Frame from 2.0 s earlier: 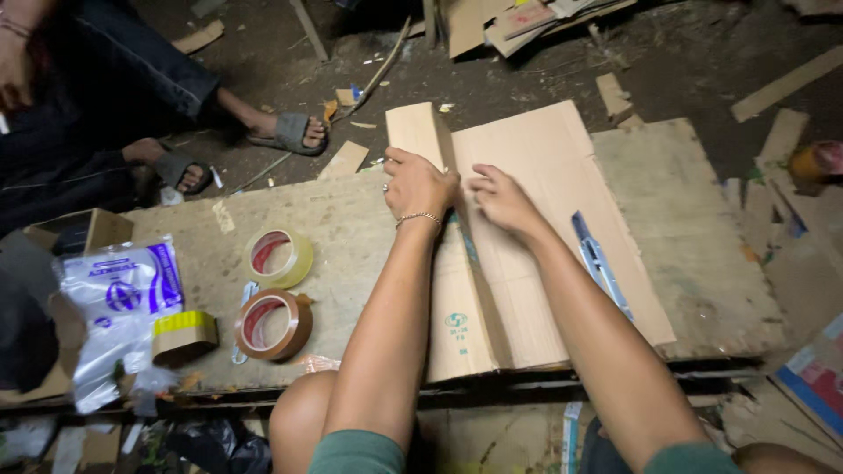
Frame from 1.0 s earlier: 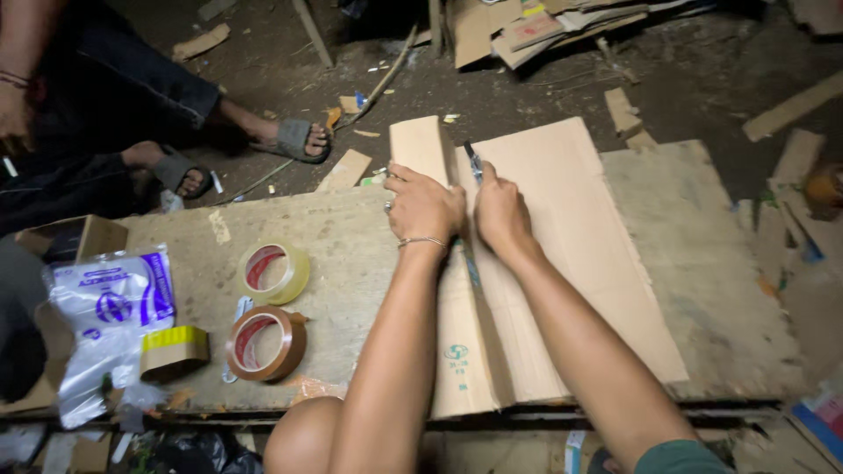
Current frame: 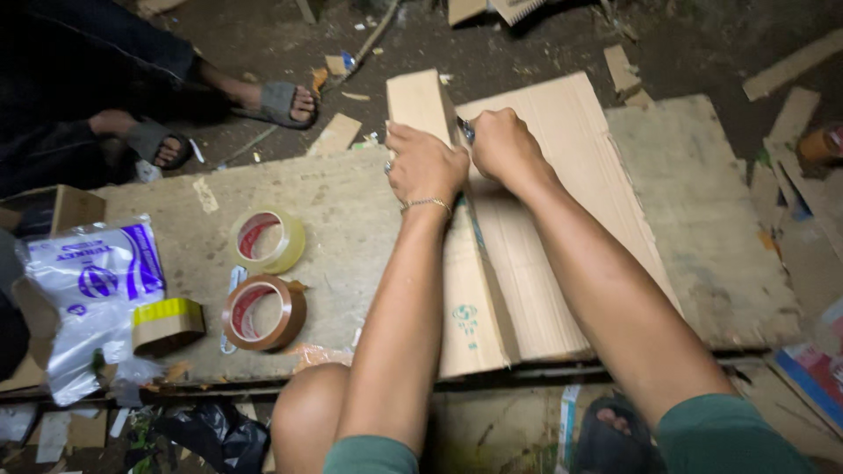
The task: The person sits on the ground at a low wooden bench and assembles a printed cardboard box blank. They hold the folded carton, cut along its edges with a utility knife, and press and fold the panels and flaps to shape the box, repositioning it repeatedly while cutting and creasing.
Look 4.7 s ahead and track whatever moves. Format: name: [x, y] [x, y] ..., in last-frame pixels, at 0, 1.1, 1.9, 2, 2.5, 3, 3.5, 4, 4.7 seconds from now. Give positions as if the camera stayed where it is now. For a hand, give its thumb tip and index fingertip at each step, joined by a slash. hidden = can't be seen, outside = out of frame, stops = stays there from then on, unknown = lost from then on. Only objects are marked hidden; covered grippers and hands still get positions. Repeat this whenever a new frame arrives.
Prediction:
printed cardboard box blank: [503, 224] [503, 218] [501, 215] [501, 214] [499, 204] [501, 198] [503, 202] [504, 209] [483, 218]
blue utility knife: [474, 140] [488, 184] [490, 213] [492, 223] [522, 316] [548, 398] [573, 447] [678, 250] [675, 261]
left hand: [457, 149]/[385, 129] [457, 144]/[388, 126] [457, 144]/[381, 123] [457, 143]/[382, 121] [452, 140]/[381, 120] [456, 140]/[389, 121] [459, 139]/[389, 120] [458, 140]/[391, 121] [413, 203]/[403, 179]
right hand: [486, 144]/[477, 142] [496, 191]/[491, 168] [501, 217]/[489, 197] [503, 228]/[492, 209] [536, 328]/[522, 294] [560, 411]/[545, 369] [591, 459]/[583, 432] [643, 274]/[665, 240] [472, 262]/[493, 226]

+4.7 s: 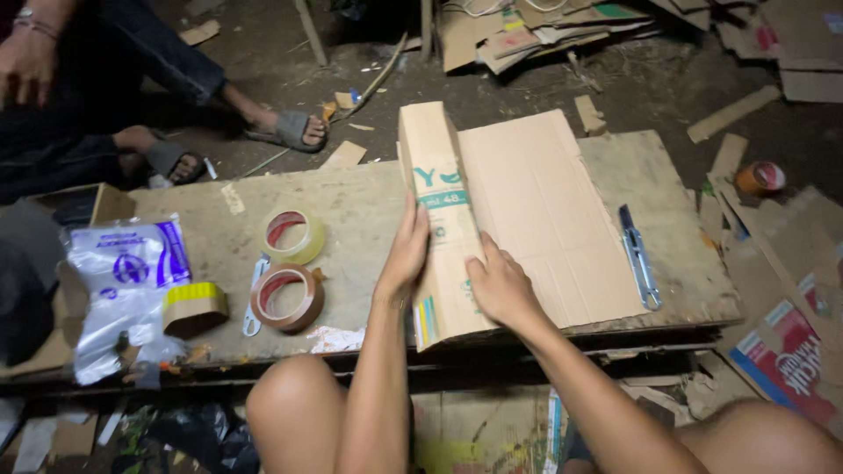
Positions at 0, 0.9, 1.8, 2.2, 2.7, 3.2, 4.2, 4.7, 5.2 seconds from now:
printed cardboard box blank: [481, 224] [487, 221] [519, 210] [468, 218] [461, 216] [462, 225] [453, 215] [454, 214] [463, 221]
left hand: [422, 209]/[412, 192] [456, 267]/[427, 226] [546, 259]/[509, 211] [465, 255]/[443, 211] [438, 238]/[408, 206] [412, 124]/[395, 115] [459, 287]/[413, 243] [482, 294]/[446, 244] [478, 303]/[446, 250]
right hand: [472, 259]/[489, 232] [496, 245]/[488, 252] [559, 240]/[540, 216] [485, 256]/[484, 222] [448, 258]/[473, 207] [447, 263]/[469, 213] [442, 252]/[458, 202] [481, 228]/[493, 193] [508, 341]/[490, 272]

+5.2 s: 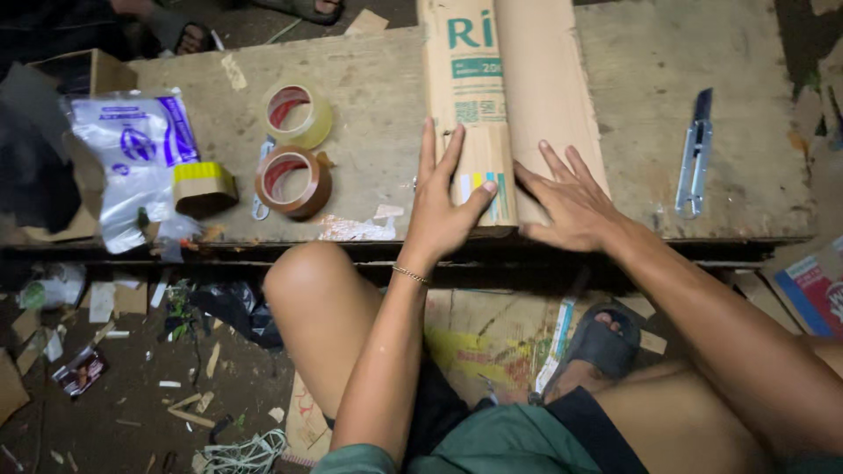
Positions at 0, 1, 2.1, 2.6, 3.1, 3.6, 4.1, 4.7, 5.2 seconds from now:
blue utility knife: [694, 153] [694, 153] [524, 24] outside outside [504, 13] [523, 160] [547, 279] [727, 144]
left hand: [492, 190]/[460, 126] [487, 181]/[456, 118] [481, 199]/[454, 135] [481, 203]/[456, 139] [484, 203]/[456, 136] [485, 196]/[457, 133] [486, 188]/[459, 127] [487, 181]/[459, 122] [489, 182]/[429, 126]
right hand: [524, 236]/[513, 160] [520, 236]/[512, 163] [518, 47]/[523, 13] [493, 14]/[498, 5] [495, 2]/outside [503, 26]/[497, 20] [528, 172]/[520, 149] [557, 311]/[552, 267] [681, 171]/[722, 133]

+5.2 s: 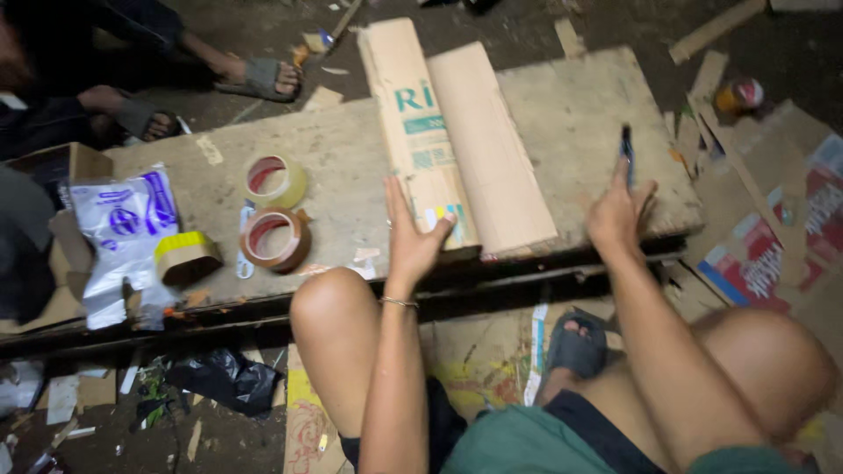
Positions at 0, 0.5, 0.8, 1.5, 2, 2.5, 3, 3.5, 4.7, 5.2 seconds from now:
printed cardboard box blank: [435, 138] [432, 137] [437, 137] [470, 134] [466, 130] [426, 162] [440, 165] [438, 156] [440, 121] [477, 155]
left hand: [450, 218]/[392, 178] [455, 215]/[393, 172] [469, 224]/[399, 189] [482, 192]/[453, 163] [486, 193]/[442, 164] [430, 212]/[398, 186] [449, 190]/[401, 170] [462, 235]/[443, 213] [418, 265]/[439, 224] [447, 278]/[437, 188]
right hand: [602, 190]/[624, 158] [404, 168]/[442, 121] [397, 184]/[435, 113] [481, 153]/[485, 147] [484, 160]/[507, 131] [444, 195]/[466, 167] [465, 194]/[479, 164] [467, 189]/[480, 168] [472, 178]/[463, 169] [488, 211]/[489, 190]

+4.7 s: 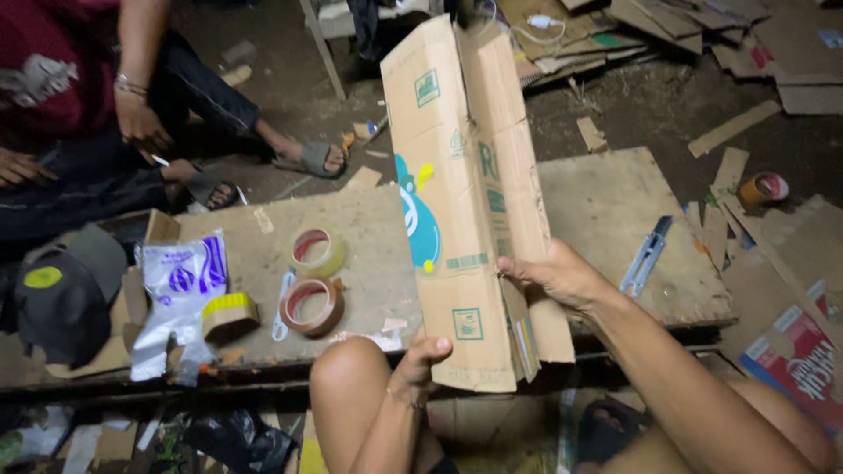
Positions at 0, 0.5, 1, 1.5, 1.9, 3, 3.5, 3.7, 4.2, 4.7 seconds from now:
printed cardboard box blank: [472, 211] [505, 241] [519, 254] [520, 254] [524, 272] [519, 293] [501, 271] [465, 269] [454, 293] [453, 295]
blue utility knife: [645, 259] [645, 259] [645, 259] [645, 259] [645, 259] [645, 259] [645, 259] [645, 259] [641, 273] [661, 274]
left hand: [445, 343]/[466, 303] [473, 358]/[467, 270] [527, 252]/[473, 237] [501, 298]/[484, 220] [490, 305]/[502, 233] [519, 311]/[529, 273] [507, 297]/[509, 239] [468, 301]/[466, 251] [458, 317]/[462, 304] [447, 318]/[453, 306]
right hand: [500, 264]/[491, 254] [515, 294]/[515, 273] [499, 278]/[504, 260] [449, 324]/[478, 287] [572, 307]/[555, 236] [586, 320]/[549, 272] [555, 294]/[520, 233] [509, 302]/[481, 239] [624, 275]/[679, 260] [672, 289]/[659, 281]

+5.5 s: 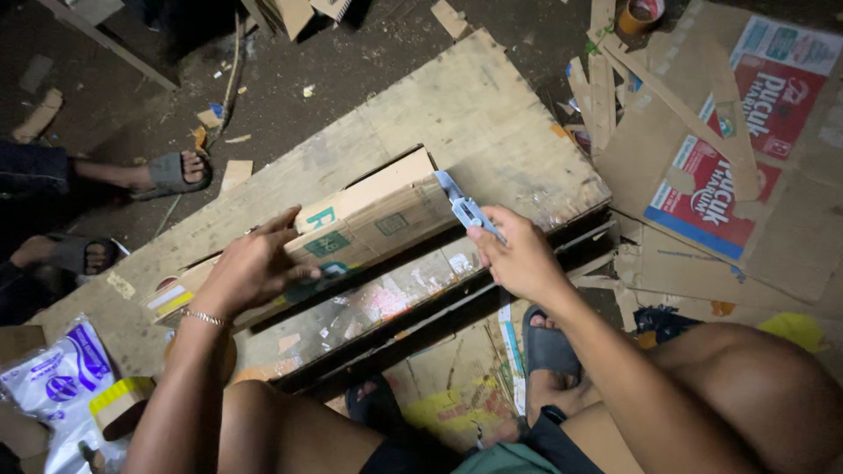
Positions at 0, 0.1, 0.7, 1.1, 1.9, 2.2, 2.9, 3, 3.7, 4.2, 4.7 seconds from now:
printed cardboard box blank: [316, 246] [314, 248] [331, 243] [331, 238] [337, 241] [340, 243] [332, 232] [335, 234] [336, 239] [329, 230] [332, 231]
blue utility knife: [472, 215] [470, 217] [454, 150] [445, 173] [471, 139] [470, 132] [455, 153] [454, 145] [452, 164] [440, 170] [428, 187]
left hand: [315, 275]/[302, 228] [315, 278]/[301, 238] [354, 255]/[316, 242] [353, 251]/[320, 244] [354, 253]/[344, 246] [356, 258]/[342, 252] [343, 240]/[327, 238] [345, 243]/[330, 241] [354, 243]/[347, 231] [354, 244]/[338, 240] [349, 232]/[334, 235]
right hand: [471, 233]/[467, 225] [468, 231]/[463, 227] [445, 169]/[447, 167] [437, 183]/[437, 190] [471, 142]/[483, 147] [473, 139]/[494, 150] [452, 138]/[465, 171] [451, 137]/[465, 169] [452, 142]/[461, 164] [440, 153]/[447, 174] [430, 167]/[437, 186]

